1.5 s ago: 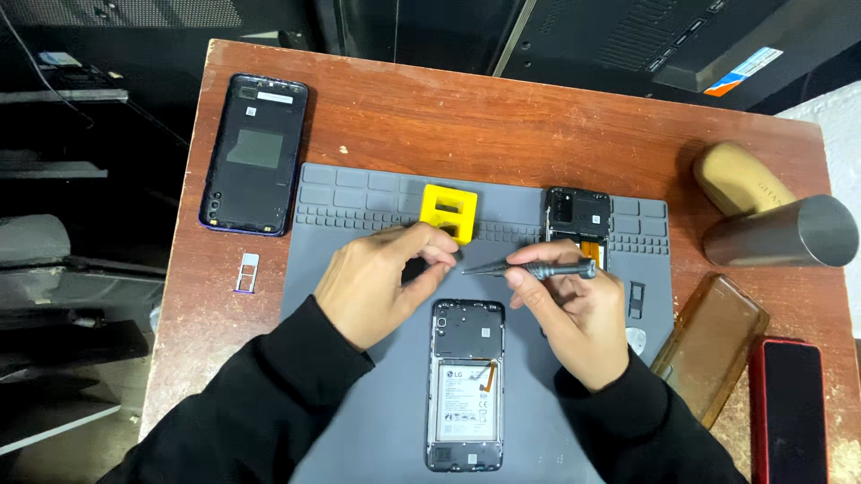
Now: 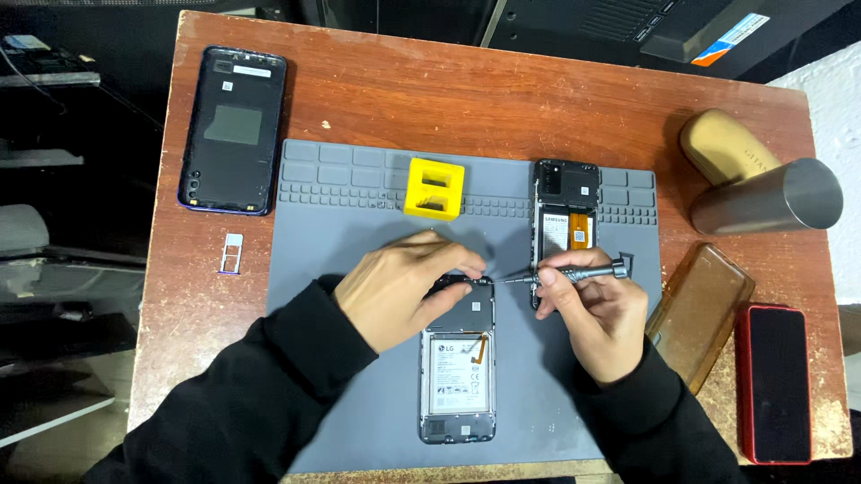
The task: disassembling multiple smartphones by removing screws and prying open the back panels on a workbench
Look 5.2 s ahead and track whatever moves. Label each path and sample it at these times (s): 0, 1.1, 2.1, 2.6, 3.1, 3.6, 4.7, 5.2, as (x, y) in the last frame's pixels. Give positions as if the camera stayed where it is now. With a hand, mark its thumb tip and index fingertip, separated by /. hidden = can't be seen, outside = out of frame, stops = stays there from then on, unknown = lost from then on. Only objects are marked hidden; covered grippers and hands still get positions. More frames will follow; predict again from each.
silver precision screwdriver: (572, 274) (570, 283) (556, 294) (547, 275) (541, 262) (546, 267) (535, 269) (542, 273)
left hand: (463, 286)/(474, 276) (471, 285)/(479, 282) (471, 288)/(479, 283) (472, 286)/(478, 281) (497, 287)/(498, 273) (511, 290)/(514, 272) (517, 292)/(520, 254) (506, 290)/(514, 267)
right hand: (547, 273)/(548, 266) (543, 282)/(552, 274) (523, 283)/(523, 278) (510, 274)/(515, 273) (504, 270)/(513, 261) (516, 265)/(511, 264) (505, 273)/(519, 261) (508, 284)/(512, 258)

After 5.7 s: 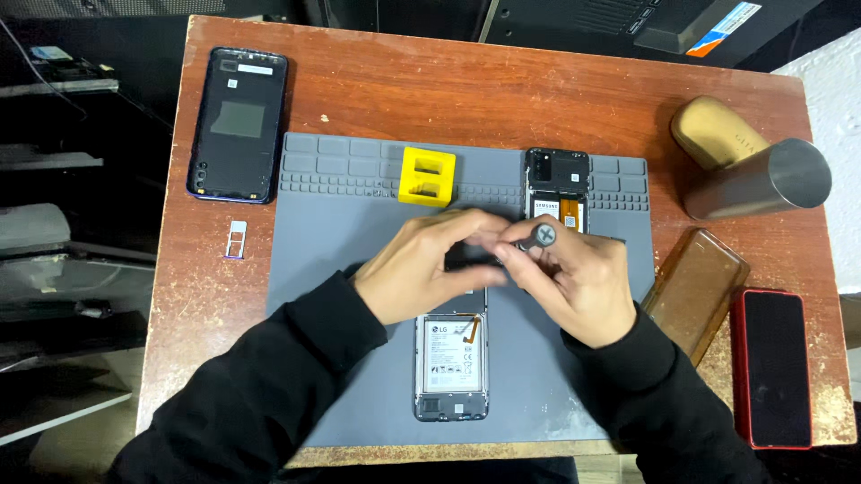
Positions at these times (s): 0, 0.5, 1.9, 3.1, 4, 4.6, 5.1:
silver precision screwdriver: (530, 242) (519, 255) (519, 257) (525, 291) (519, 293) (513, 288) (566, 261)
opened LG phone with white battery: (452, 340) (452, 341) (454, 341) (460, 351) (422, 333) (345, 218) (347, 217)
left hand: (508, 279)/(511, 242) (505, 272)/(506, 239) (503, 274)/(509, 245) (449, 384)/(429, 314) (410, 335)/(395, 271) (336, 209)/(316, 166) (324, 214)/(309, 165)
right hand: (498, 246)/(499, 244) (490, 262)/(500, 249) (485, 273)/(501, 250) (501, 279)/(511, 301) (495, 278)/(501, 307) (498, 273)/(508, 293) (545, 236)/(548, 269)

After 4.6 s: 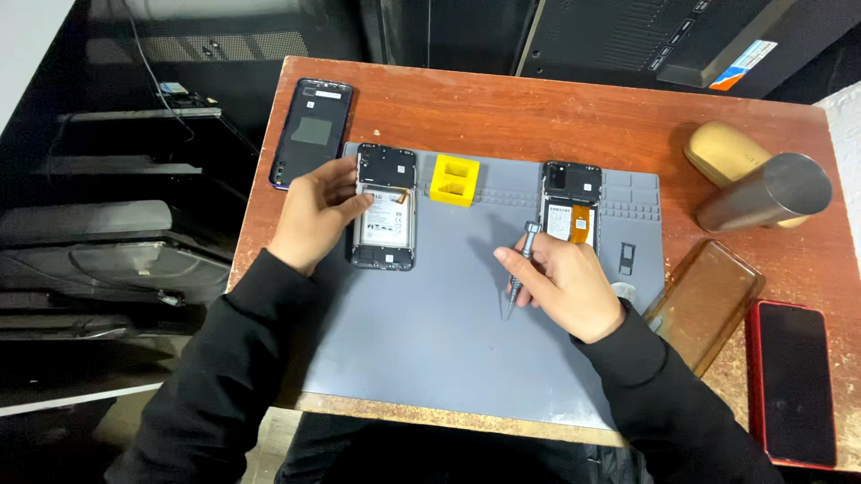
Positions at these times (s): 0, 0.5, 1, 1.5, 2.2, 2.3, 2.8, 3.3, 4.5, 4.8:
silver precision screwdriver: (519, 269) (565, 244) (568, 241) (572, 235) (586, 231) (591, 227) (626, 225) (617, 246) (560, 340) (525, 379)
opened Samsung phone with orange flex cable: (569, 225) (569, 225) (569, 225) (569, 225) (569, 225) (569, 225) (569, 225) (565, 225) (500, 289) (468, 320)
left hand: (378, 197)/(365, 163) (369, 203)/(360, 164) (484, 343)/(462, 271) (496, 349)/(493, 262) (510, 368)/(510, 278) (520, 452)/(537, 337) (536, 320)/(535, 265) (562, 287)/(531, 235) (497, 367)/(481, 294) (459, 410)/(444, 329)
right hand: (506, 254)/(516, 275) (545, 220)/(550, 252) (545, 216)/(552, 252) (551, 216)/(562, 246) (568, 204)/(570, 236) (571, 201)/(572, 233) (617, 211)/(615, 225) (604, 232)/(608, 264) (555, 321)/(534, 302) (519, 355)/(499, 332)

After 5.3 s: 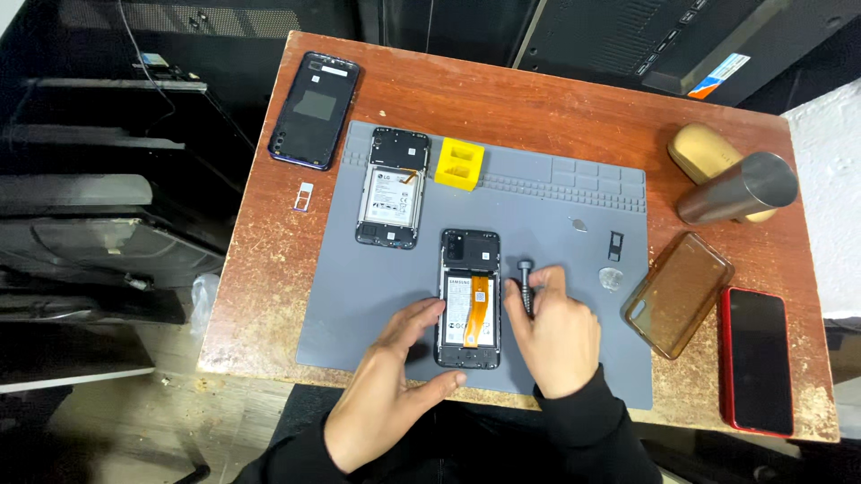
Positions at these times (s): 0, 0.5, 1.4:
left hand: (461, 376)/(444, 304) (417, 293)/(422, 258) (405, 251)/(402, 223)
right hand: (513, 287)/(535, 288) (509, 282)/(531, 281) (534, 308)/(544, 311)

